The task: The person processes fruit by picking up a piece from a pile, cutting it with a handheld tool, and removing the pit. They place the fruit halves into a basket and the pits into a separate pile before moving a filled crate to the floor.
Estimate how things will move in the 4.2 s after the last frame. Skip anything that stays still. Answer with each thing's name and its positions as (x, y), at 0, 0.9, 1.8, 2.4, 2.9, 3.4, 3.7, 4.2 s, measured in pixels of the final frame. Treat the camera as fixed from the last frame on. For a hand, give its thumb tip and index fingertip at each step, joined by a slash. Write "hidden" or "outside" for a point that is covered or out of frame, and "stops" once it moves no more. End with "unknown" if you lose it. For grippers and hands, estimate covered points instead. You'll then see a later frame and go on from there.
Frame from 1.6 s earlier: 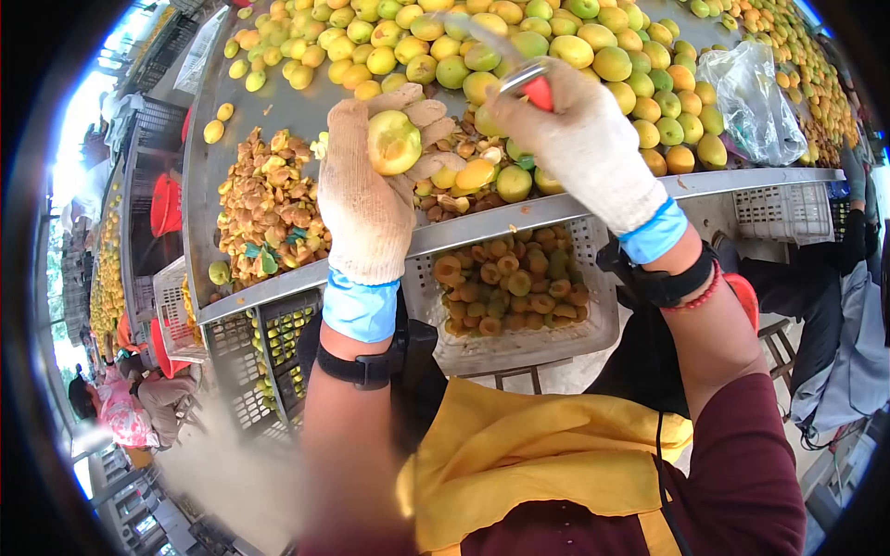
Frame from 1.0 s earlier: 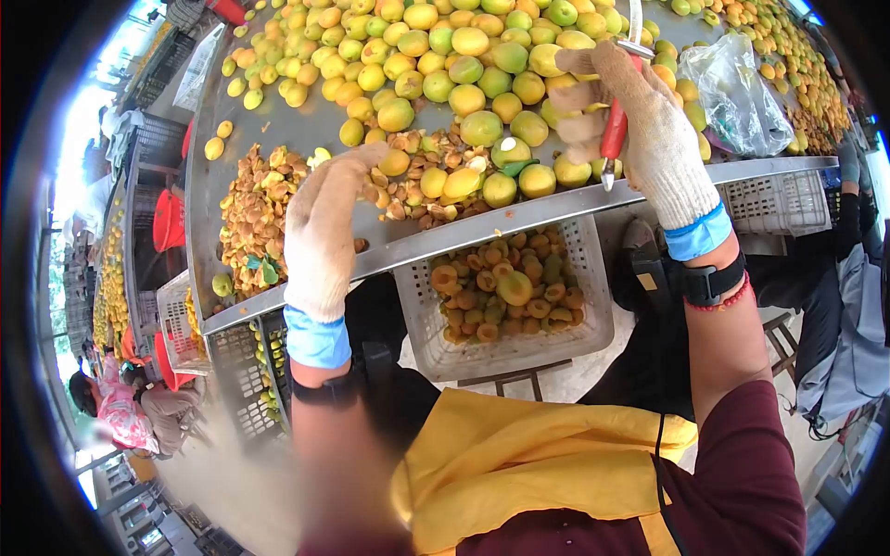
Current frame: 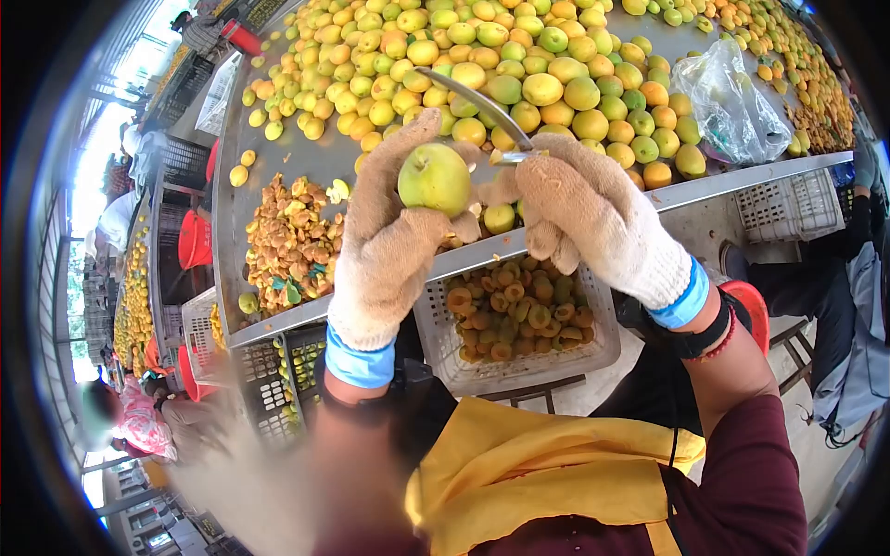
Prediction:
red-handled curved knife: (533, 156) (453, 203) (475, 209) (453, 251) (436, 239) (463, 241) (462, 229) (456, 233)
yellow-green plum: (434, 181) (429, 231) (378, 200) (394, 204) (406, 197) (428, 207) (420, 197) (421, 195)
left hand: (441, 212)/(431, 124) (425, 246)/(430, 181) (352, 217)/(387, 144) (364, 216)/(408, 148) (377, 189)/(431, 167) (394, 189)/(450, 182) (408, 184)/(435, 171) (379, 180)/(448, 177)
right hand: (527, 170)/(502, 187) (450, 210)/(474, 283) (451, 232)/(443, 246) (438, 262)/(426, 286) (417, 256)/(421, 281) (445, 257)/(462, 270) (445, 248)/(477, 297) (440, 246)/(460, 279)

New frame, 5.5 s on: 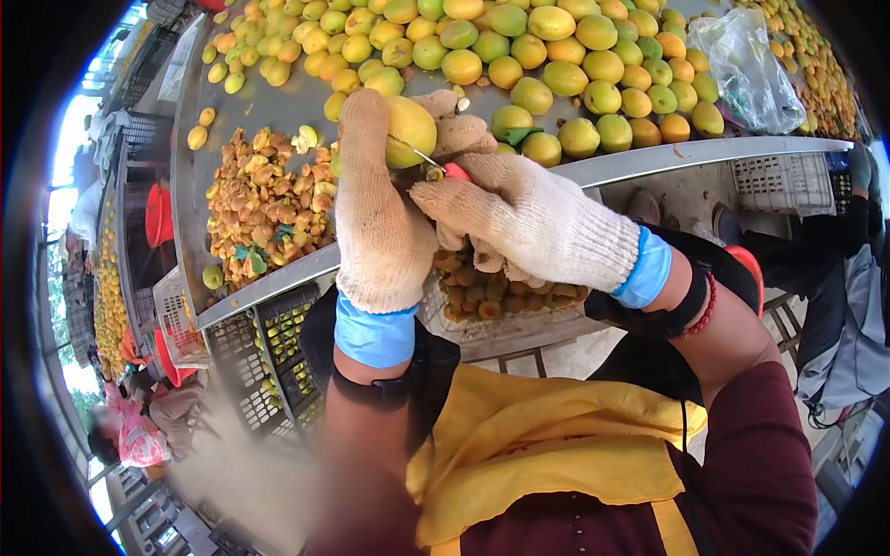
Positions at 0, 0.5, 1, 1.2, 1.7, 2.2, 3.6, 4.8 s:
red-handled curved knife: (438, 172) (442, 159) (438, 165) (464, 179) (474, 160) (473, 87) (561, 39) (480, 138)
yellow-green plum: (403, 132) (411, 126) (407, 132) (410, 134) (411, 116) (471, 164) (511, 104) (475, 178)
brown plum pit: hidden hidden hidden hidden hidden hidden (511, 97) (461, 173)
left hand: (355, 100)/(447, 104) (360, 100)/(419, 92) (351, 111)/(418, 103) (352, 110)/(421, 106) (373, 100)/(398, 88) (515, 176)/(481, 114) (450, 263)/(445, 211) (427, 132)/(466, 155)
right hand: (420, 191)/(469, 240) (437, 184)/(447, 171) (431, 188)/(443, 168) (452, 204)/(475, 199) (470, 196)/(493, 225) (474, 131)/(468, 121) (536, 53)/(503, 96) outside

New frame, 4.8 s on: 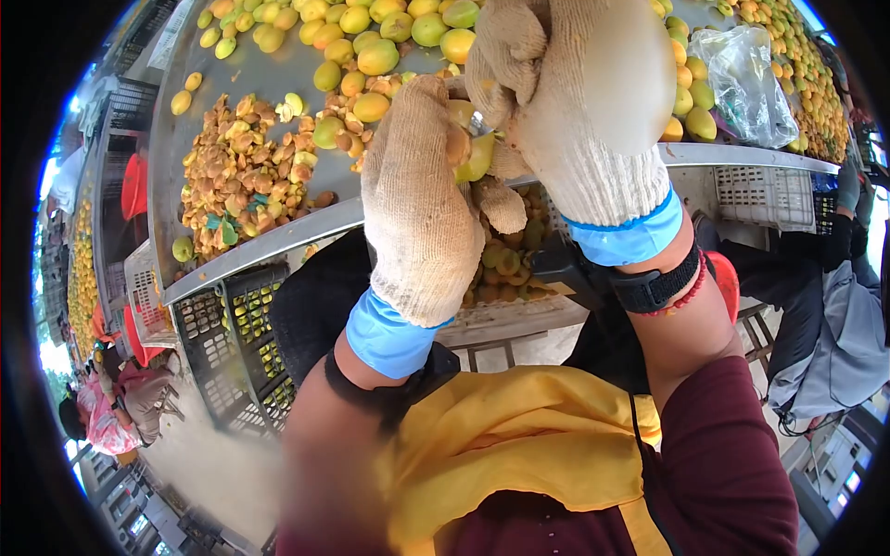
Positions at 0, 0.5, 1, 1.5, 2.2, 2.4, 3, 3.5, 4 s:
red-handled curved knife: (487, 104) (458, 91) (475, 49) (487, 21) outside (669, 2) (601, 52) (522, 130) (456, 145)
yellow-green plum: (471, 150) (456, 140) (458, 136) (386, 66) (459, 266) hidden hidden hidden hidden
brown plum pit: (458, 143) (437, 121) (420, 104) (407, 91) hidden hidden hidden hidden hidden
green and orange plum: (377, 57) (377, 57) (377, 57) (377, 57) (377, 57) (382, 51) (453, 90) (424, 165) (403, 176)
left hand: (427, 97)/(465, 125) (434, 105)/(436, 91) (442, 94)/(450, 94) (402, 60)/(402, 40) (294, 114)/(306, 97) (386, 44)/(353, 42) (482, 110)/(487, 37) (458, 200)/(452, 82) (349, 93)/(445, 92)
right hand: outside outside outside outside outside/(587, 14) outside/(605, 4) (610, 56)/(557, 146) (516, 140)/(503, 257) (458, 151)/(462, 252)

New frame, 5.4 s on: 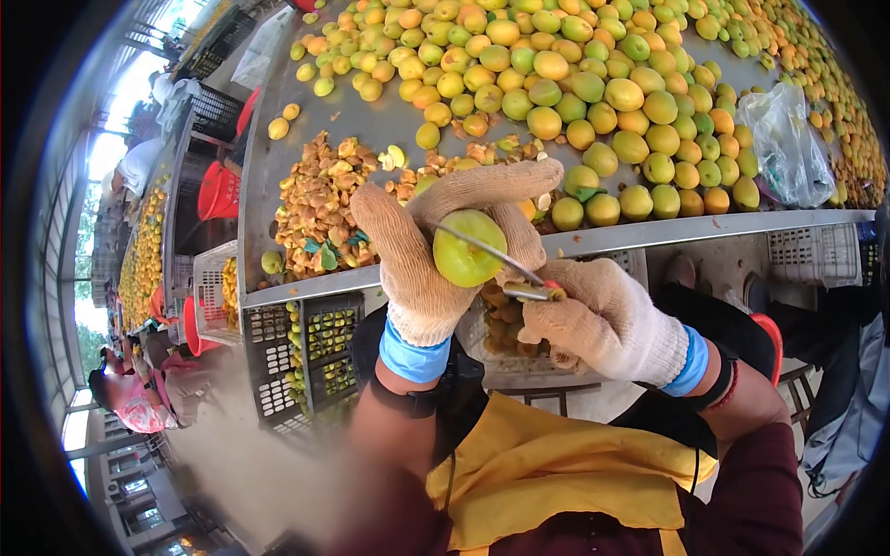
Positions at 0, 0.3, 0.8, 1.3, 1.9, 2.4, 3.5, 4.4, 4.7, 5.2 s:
red-handled curved knife: (547, 289) (534, 317) (532, 310) (524, 306) (522, 277) (557, 244) (548, 229) (543, 202) (543, 199) (555, 206)
green and orange plum: (469, 247) (459, 261) (436, 245) (441, 246) (471, 230) (503, 181) (515, 187) (511, 178) (514, 175) (530, 183)
left hand: (341, 206)/(540, 168) (307, 239)/(531, 178) (251, 250)/(434, 100) (318, 319)/(408, 94) (367, 170)/(500, 158) (520, 212)/(491, 126) (466, 169)/(557, 173) (449, 154)/(536, 156) (471, 152)/(545, 154) (501, 165)/(544, 162)
right hand: (529, 316)/(526, 322) (510, 345)/(523, 338) (502, 333)/(529, 318) (494, 330)/(533, 325) (516, 299)/(555, 276) (543, 259)/(554, 270) (527, 239)/(530, 273) (528, 244)/(527, 254) (529, 236)/(536, 243) (549, 242)/(552, 222)

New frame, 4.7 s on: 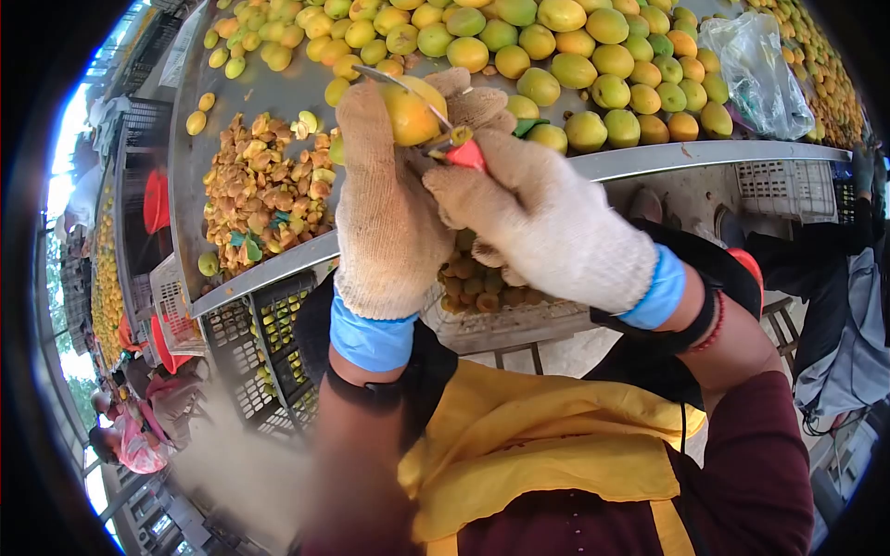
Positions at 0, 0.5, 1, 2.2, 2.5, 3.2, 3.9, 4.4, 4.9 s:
red-handled curved knife: (458, 136) (476, 143) (455, 157) (476, 152) (446, 164) (446, 164) (497, 129) (487, 82) (569, 63)
green and orange plum: (412, 111) (437, 118) (419, 122) (439, 113) (418, 133) (420, 122) (506, 162) (455, 181) (526, 123)
left hand: (346, 93)/(455, 81) (392, 102)/(456, 91) (375, 98)/(447, 98) (416, 99)/(462, 92) (380, 100)/(446, 91) (352, 115)/(439, 75) (484, 145)/(510, 160) (414, 120)/(477, 139) (467, 235)/(476, 186)
right hand: (440, 186)/(460, 193) (469, 190)/(476, 164) (461, 189)/(464, 138) (468, 180)/(473, 159) (452, 182)/(466, 160) (420, 225)/(439, 252) (479, 209)/(477, 123) (447, 148)/(442, 149) (553, 86)/(503, 151)

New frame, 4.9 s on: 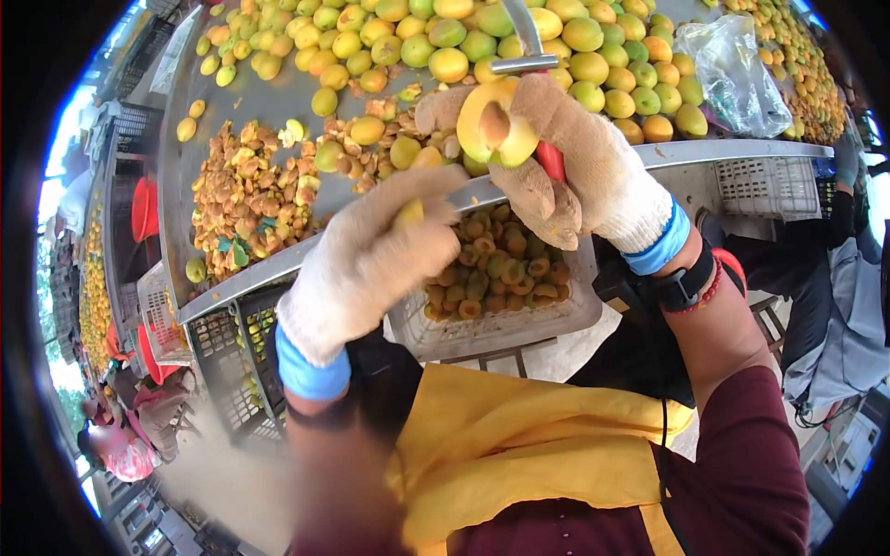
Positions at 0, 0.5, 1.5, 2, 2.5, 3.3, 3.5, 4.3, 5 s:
red-handled curved knife: (535, 67) (457, 76) hidden hidden (414, 127) (393, 90) (393, 85) (447, 34) (590, 0)
green and orange plum: (496, 124) (436, 161) (467, 172) (442, 172) (446, 164) (378, 124) (365, 128) (345, 192) hidden
brown plum pit: (494, 124) (432, 160) hidden hidden (440, 152) hidden hidden hidden hidden
small yellow plum: (324, 101) (324, 101) (324, 101) (324, 101) (324, 101) (324, 101) (324, 101) (324, 101) (350, 95)
left hand: (442, 229)/(453, 186) (387, 129)/(435, 108) (417, 136)/(439, 104) (454, 158)/(447, 123) (426, 132)/(462, 141) (373, 125)/(385, 110) (311, 116)/(367, 98) (316, 155)/(353, 135) (359, 97)/(349, 71)
right hand: (521, 89)/(476, 150) (439, 125)/(433, 112) (442, 124)/(397, 69) (418, 20)/(357, 44) outside/(401, 37) (366, 166)/(377, 128) (351, 147)/(371, 133) (423, 62)/(425, 70) (592, 4)/(545, 57)

